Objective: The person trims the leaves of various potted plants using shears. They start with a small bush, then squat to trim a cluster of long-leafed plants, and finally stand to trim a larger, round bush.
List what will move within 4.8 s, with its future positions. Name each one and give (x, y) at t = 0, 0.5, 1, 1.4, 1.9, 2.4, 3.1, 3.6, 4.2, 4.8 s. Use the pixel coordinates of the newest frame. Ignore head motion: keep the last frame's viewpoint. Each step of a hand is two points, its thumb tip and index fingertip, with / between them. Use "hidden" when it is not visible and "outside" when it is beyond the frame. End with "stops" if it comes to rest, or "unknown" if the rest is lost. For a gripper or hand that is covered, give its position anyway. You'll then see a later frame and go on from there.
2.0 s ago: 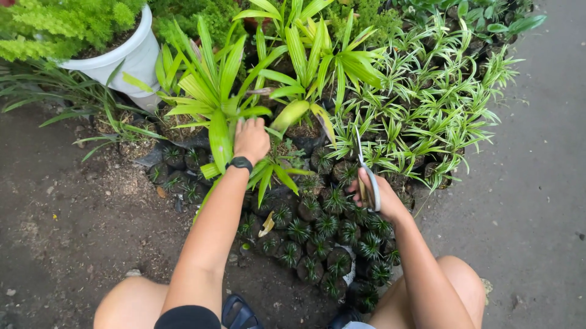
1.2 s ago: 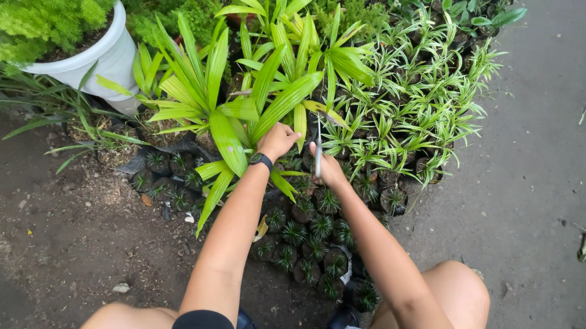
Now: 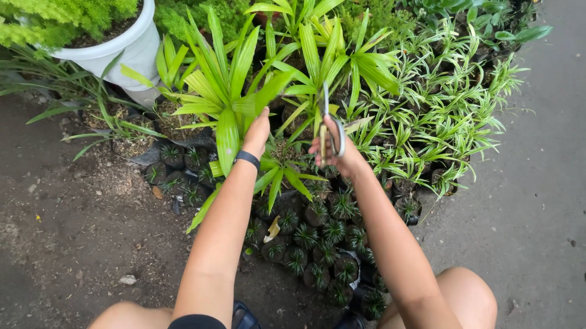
metal shears with grey and gold handles: (328, 123) (309, 123) (306, 126) (316, 143) (333, 138) (313, 146) (249, 137) (175, 180) (186, 170) (227, 173)
left hand: (271, 107)/(270, 107) (273, 101)/(278, 98) (275, 107)/(281, 105) (268, 107)/(246, 93) (287, 131)/(283, 115) (286, 157)/(282, 148) (155, 191)/(165, 186) (153, 167)/(158, 168) (214, 143)/(216, 145) (211, 156)/(219, 162)
right hand: (329, 116)/(315, 143) (307, 109)/(299, 137) (300, 114)/(298, 135) (315, 133)/(308, 160) (331, 131)/(325, 156) (303, 136)/(314, 159) (245, 136)/(244, 158) (164, 181)/(185, 202) (178, 173)/(194, 195) (217, 167)/(235, 190)

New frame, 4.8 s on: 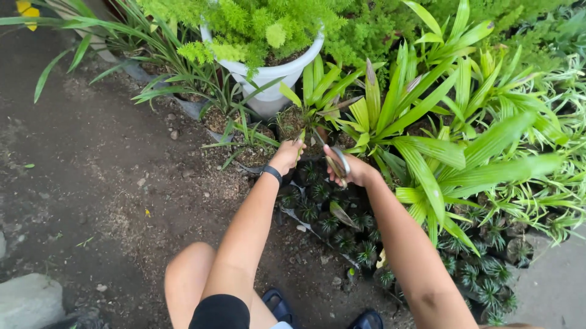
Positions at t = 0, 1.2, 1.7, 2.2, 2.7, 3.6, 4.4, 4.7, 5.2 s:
metal shears with grey and gold handles: (331, 154) (331, 159) (329, 152) (313, 145) (318, 144) (345, 152) (325, 123) (325, 127) (392, 145)
left hand: (301, 140)/(305, 148) (305, 125)/(316, 106) (300, 145)/(304, 143) (294, 149)/(308, 129) (292, 145)/(309, 124) (331, 86)/(322, 82) (317, 85)/(315, 86) (313, 79)/(311, 80) (336, 63)/(332, 71)
right hand: (326, 146)/(331, 171) (322, 147)/(329, 169) (322, 145)/(329, 166) (306, 138)/(313, 147) (313, 136)/(315, 149) (351, 145)/(333, 179) (333, 109)/(307, 141) (326, 113)/(316, 137) (398, 136)/(374, 160)

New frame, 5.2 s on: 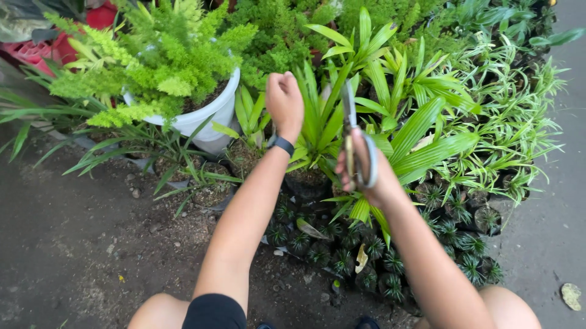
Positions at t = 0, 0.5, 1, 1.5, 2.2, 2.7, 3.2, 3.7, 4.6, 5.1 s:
metal shears with grey and gold handles: (354, 137) (376, 106) (363, 128) (346, 123) (345, 124) (382, 142) (401, 191) (383, 195) outside outside
left hand: (297, 77)/(295, 85) (324, 95)/(305, 79) (315, 113)/(311, 101) (308, 118)/(307, 108) (302, 121)/(294, 107) (314, 113)/(316, 95) (373, 197)/(382, 160) (365, 175)/(375, 165) outside outside
right hand: (356, 128)/(342, 154) (374, 98)/(363, 133) (350, 132)/(377, 133) (339, 133)/(361, 132) (336, 131)/(359, 137) (374, 157)/(389, 156) (390, 198)/(403, 207) (372, 204)/(390, 214) outside outside

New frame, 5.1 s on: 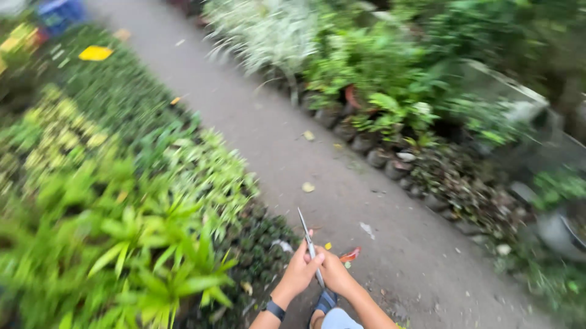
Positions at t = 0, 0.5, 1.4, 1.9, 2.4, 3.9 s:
metal shears with grey and gold handles: (310, 247) (400, 240) (466, 161) (504, 121) (559, 51) outside
left hand: (321, 256)/(310, 231) (412, 249)/(406, 224) (457, 132)/(463, 133) (483, 64)/(486, 50) (498, 21)/(500, 14) (500, 22)/(501, 16)
right hand: (310, 259)/(307, 248) (403, 252)/(404, 248) (457, 161)/(461, 169) (494, 123)/(497, 129) (547, 52)/(556, 60) outside/(583, 9)

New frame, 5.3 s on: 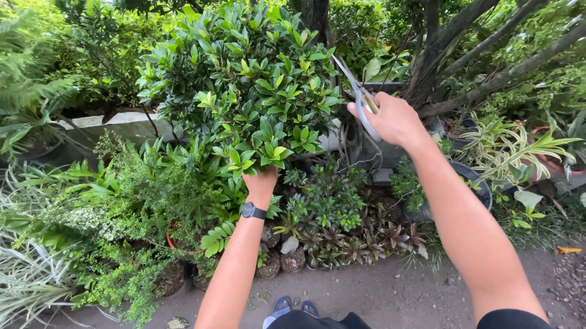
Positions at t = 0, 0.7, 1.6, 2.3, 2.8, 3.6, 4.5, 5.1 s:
metal shears with grey and gold handles: (359, 96) (362, 80) (350, 59) (355, 47) (361, 37) (345, 123) (344, 165) (331, 170)
left hand: (275, 156)/(269, 148) (276, 158)/(273, 153) (276, 160)/(272, 153) (274, 162)/(273, 156) (275, 163)/(271, 154) (273, 163)/(267, 155) stops
right hand: (349, 107)/(377, 115) (355, 91)/(382, 96) (341, 61)/(363, 85) (348, 51)/(365, 68) (355, 44)/(372, 62) (337, 125)/(347, 130) (337, 163)/(337, 171) (323, 169)/(325, 179)

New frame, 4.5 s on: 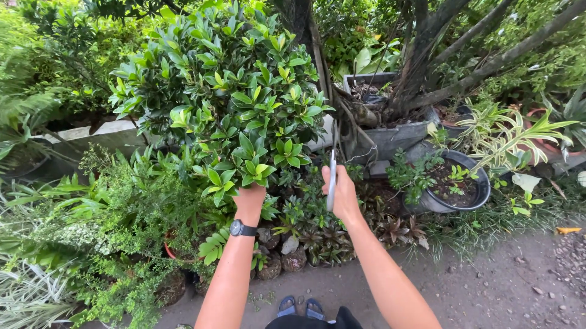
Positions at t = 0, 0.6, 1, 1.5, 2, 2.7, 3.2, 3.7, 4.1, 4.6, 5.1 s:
metal shears with grey and gold handles: (332, 169) (320, 176) (321, 175) (322, 182) (322, 172) (315, 184) (323, 166) (328, 167) (334, 167) (331, 162) (343, 165)
right hand: (325, 168)/(326, 175) (311, 176)/(315, 184) (310, 178)/(315, 194) (315, 181)/(315, 188) (316, 165)/(312, 177) (306, 184)/(315, 187) (314, 165)/(310, 181) (324, 162)/(318, 179) (330, 167)/(324, 181) (330, 158)/(324, 176) (342, 164)/(333, 180)

